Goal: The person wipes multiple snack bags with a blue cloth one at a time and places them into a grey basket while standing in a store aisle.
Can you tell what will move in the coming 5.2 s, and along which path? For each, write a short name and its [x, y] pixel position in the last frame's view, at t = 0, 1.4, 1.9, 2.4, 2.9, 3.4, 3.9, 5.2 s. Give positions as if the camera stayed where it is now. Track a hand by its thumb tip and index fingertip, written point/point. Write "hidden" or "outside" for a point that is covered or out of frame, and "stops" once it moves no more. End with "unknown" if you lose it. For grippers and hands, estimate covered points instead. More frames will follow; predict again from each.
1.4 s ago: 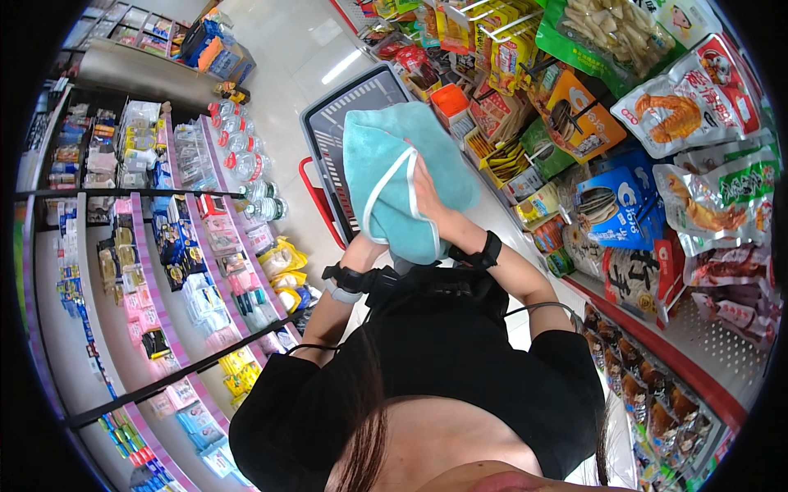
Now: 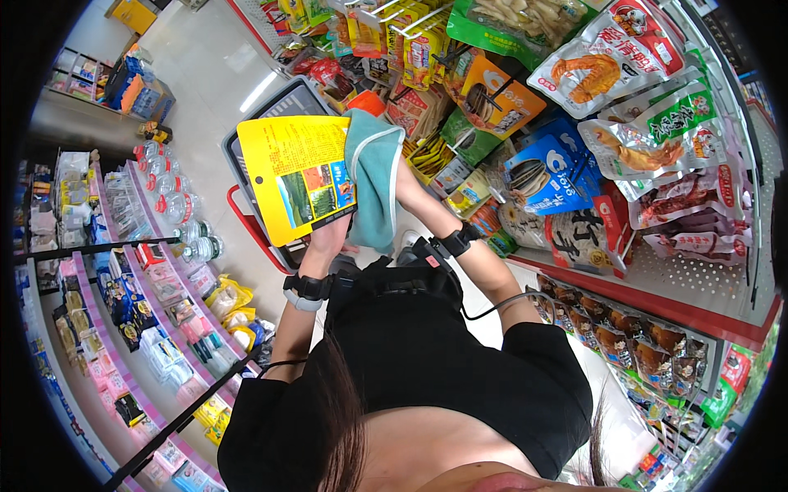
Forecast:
teal cloth with white trim: [374, 175] [389, 177] [387, 178] [399, 177] [384, 180] [384, 190] [403, 174] [369, 167]
yellow sunflower seed bag: [299, 172] [303, 188] [293, 174] [313, 161] [297, 140] [297, 146] [303, 154] [333, 166]
left hand: [310, 190]/[330, 165] [310, 186]/[339, 159] [296, 175]/[324, 151] [312, 168]/[308, 152] [304, 166]/[316, 155] [293, 167]/[310, 153] [297, 177]/[306, 165] [317, 187]/[333, 177]
right hand: [360, 164]/[363, 137] [376, 158]/[374, 142] [381, 158]/[377, 143] [405, 132]/[382, 128] [383, 158]/[373, 155] [382, 161]/[367, 162] [418, 138]/[401, 136] [352, 192]/[351, 152]

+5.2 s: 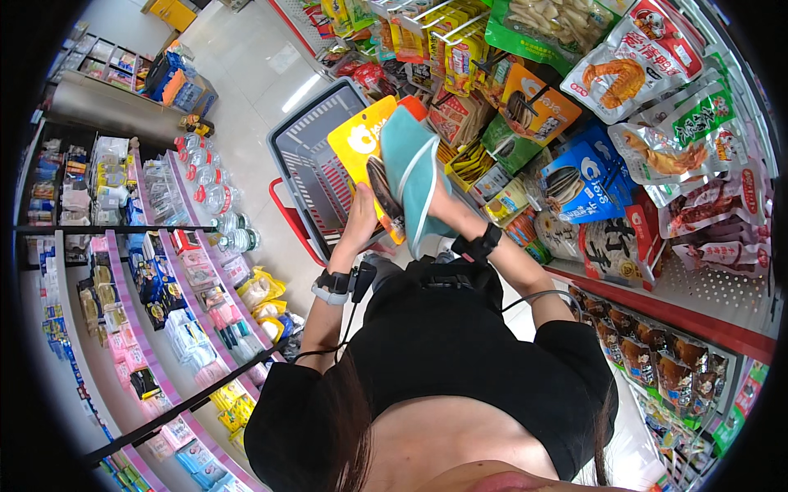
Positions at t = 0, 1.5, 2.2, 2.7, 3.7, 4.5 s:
teal cloth with white trim: [410, 166] [451, 172] [478, 169] [492, 178] [530, 168] [530, 165]
yellow sunflower seed bag: [376, 164] [380, 144] [421, 154] [443, 175] [514, 130] [516, 127]
left hand: [358, 182]/[374, 175] [388, 170]/[386, 161] [430, 179]/[423, 167] [430, 151]/[429, 149] [505, 134]/[509, 102] [506, 130]/[499, 99]
right hand: [392, 189]/[393, 151] [439, 160]/[445, 145] [464, 155]/[470, 131] [488, 161]/[490, 149] [548, 145]/[557, 139] [542, 148]/[550, 139]

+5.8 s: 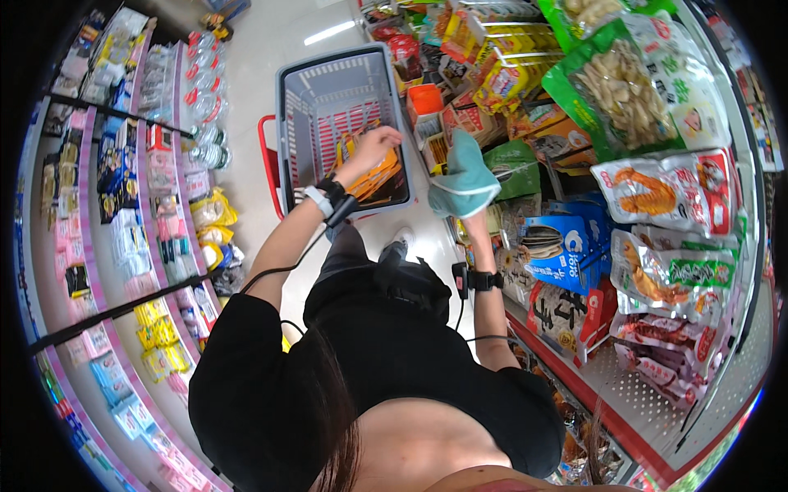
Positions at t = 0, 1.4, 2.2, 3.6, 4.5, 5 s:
teal cloth with white trim: [464, 178] [427, 151] [383, 142] [376, 132] [373, 141] [387, 138]
yellow sunflower seed bag: [366, 169] [336, 148] hidden [334, 124] [310, 119] [347, 105]
left hand: [393, 142]/[402, 139] [326, 138]/[327, 147] [350, 137]/[381, 125] [336, 148]/[355, 125] [339, 149]/[359, 137] [353, 141]/[371, 130]
right hand: [449, 192]/[454, 176] [420, 160]/[421, 143] [366, 136]/[386, 103] [344, 142]/[359, 104] [345, 154]/[361, 113] [350, 145]/[368, 106]

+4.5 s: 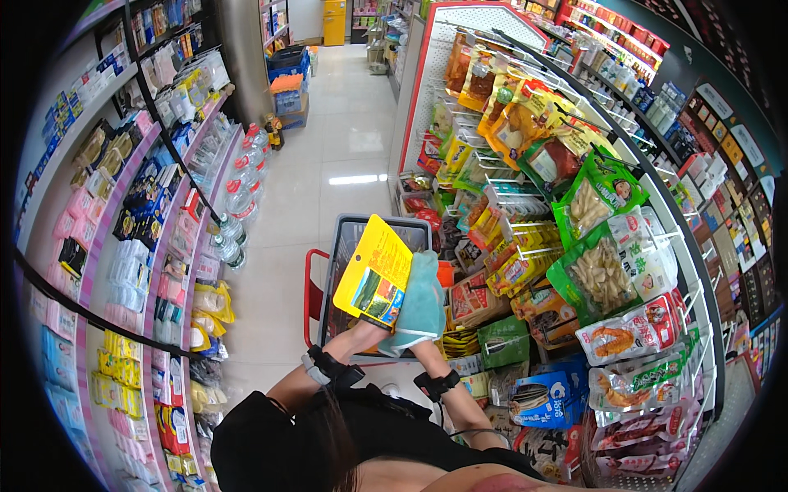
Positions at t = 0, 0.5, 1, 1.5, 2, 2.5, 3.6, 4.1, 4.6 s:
teal cloth with white trim: [420, 304] [430, 304] [414, 305] [411, 301] [431, 306] [411, 278] [408, 299] [422, 301] [398, 298]
yellow sunflower seed bag: [374, 272] [404, 270] [379, 261] [365, 261] [382, 266] [378, 250] [370, 261] [372, 265] [360, 247]
left hand: [391, 302]/[404, 297] [404, 299]/[414, 294] [390, 295]/[404, 292] [379, 285]/[398, 285] [383, 285]/[391, 280] [379, 282]/[392, 279] [354, 290]/[377, 294] [359, 284]/[381, 280] [353, 282]/[370, 274]
right hand: [396, 308]/[415, 280] [400, 302]/[420, 275] [386, 323]/[404, 291] [392, 323]/[404, 296] [438, 287]/[444, 277] [384, 316]/[399, 284] [382, 318]/[396, 292] [401, 310]/[405, 300] [364, 308]/[372, 284]

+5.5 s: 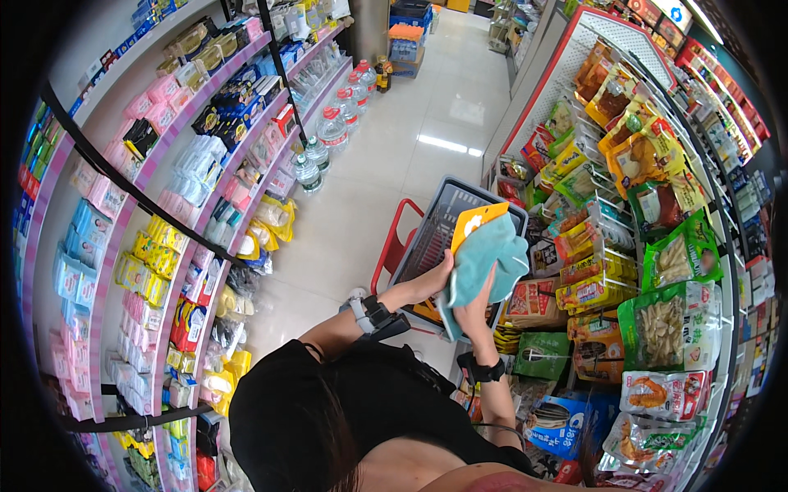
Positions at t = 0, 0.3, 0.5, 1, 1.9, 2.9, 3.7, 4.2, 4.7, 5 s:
teal cloth with white trim: [485, 261] [489, 261] [485, 258] [493, 265] [516, 298] [522, 384] [546, 388] stops
yellow sunflower seed bag: [474, 228] [450, 269] [448, 257] [463, 250] [499, 285] [544, 345] [569, 358] [571, 360] [577, 359] [584, 357]
left hand: [452, 252]/[470, 257] [459, 274]/[467, 264] [456, 271]/[469, 267] [469, 250]/[484, 262] [484, 262]/[505, 272] [560, 310]/[559, 322] [583, 338]/[579, 340] [583, 335]/[578, 337] [571, 343]/[576, 330] [584, 344]/[587, 330]
right hand: [452, 281]/[459, 258] [451, 284]/[451, 269] [445, 283]/[450, 264] [457, 279]/[472, 255] [501, 291]/[512, 279] [560, 381]/[569, 384] [577, 381]/[574, 385] [579, 383]/[577, 387] [585, 384]/[585, 386] [569, 379]/[579, 388]

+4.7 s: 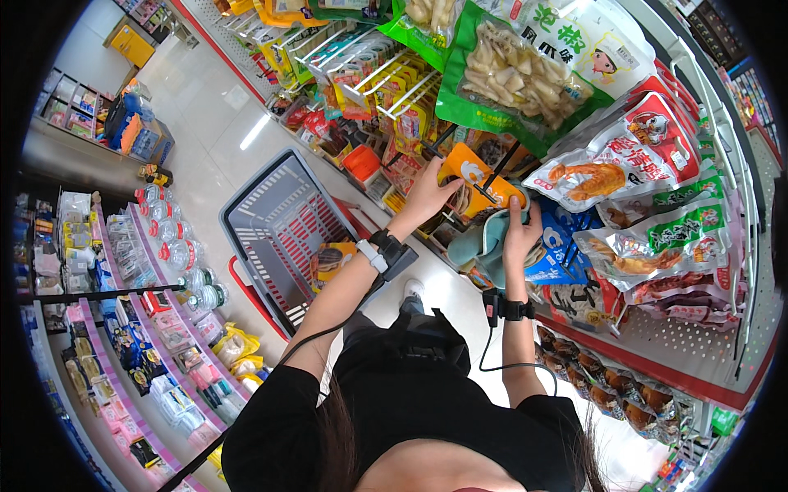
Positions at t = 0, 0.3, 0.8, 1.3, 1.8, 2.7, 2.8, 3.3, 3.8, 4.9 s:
teal cloth with white trim: [485, 244] [482, 236] [463, 239] [394, 229] [351, 242] [397, 253] [398, 250] [341, 286] [393, 286] [392, 283]
yellow sunflower seed bag: [480, 184] [487, 173] [493, 155] stops
yellow sunflower seed bag: [332, 262] [332, 262] [332, 262] [332, 262] [332, 262] [339, 265] [319, 253] [309, 252] hidden [365, 290]
left hand: [457, 179]/[447, 162] [469, 166]/[457, 150] [470, 174]/[455, 161] [372, 235]/[371, 227] [332, 242]/[317, 231] [340, 266]/[334, 264] [322, 263]/[319, 263] [282, 289]/[312, 260] [355, 295]/[370, 247] [360, 300]/[360, 257]
right hand: [515, 200]/[519, 198] [497, 209]/[519, 200] [465, 231]/[474, 219] [404, 215]/[398, 197] [373, 236]/[365, 223] [404, 237]/[400, 222] [406, 235]/[400, 217] [364, 340]/[342, 302] [368, 299]/[363, 280] [374, 286]/[359, 264]

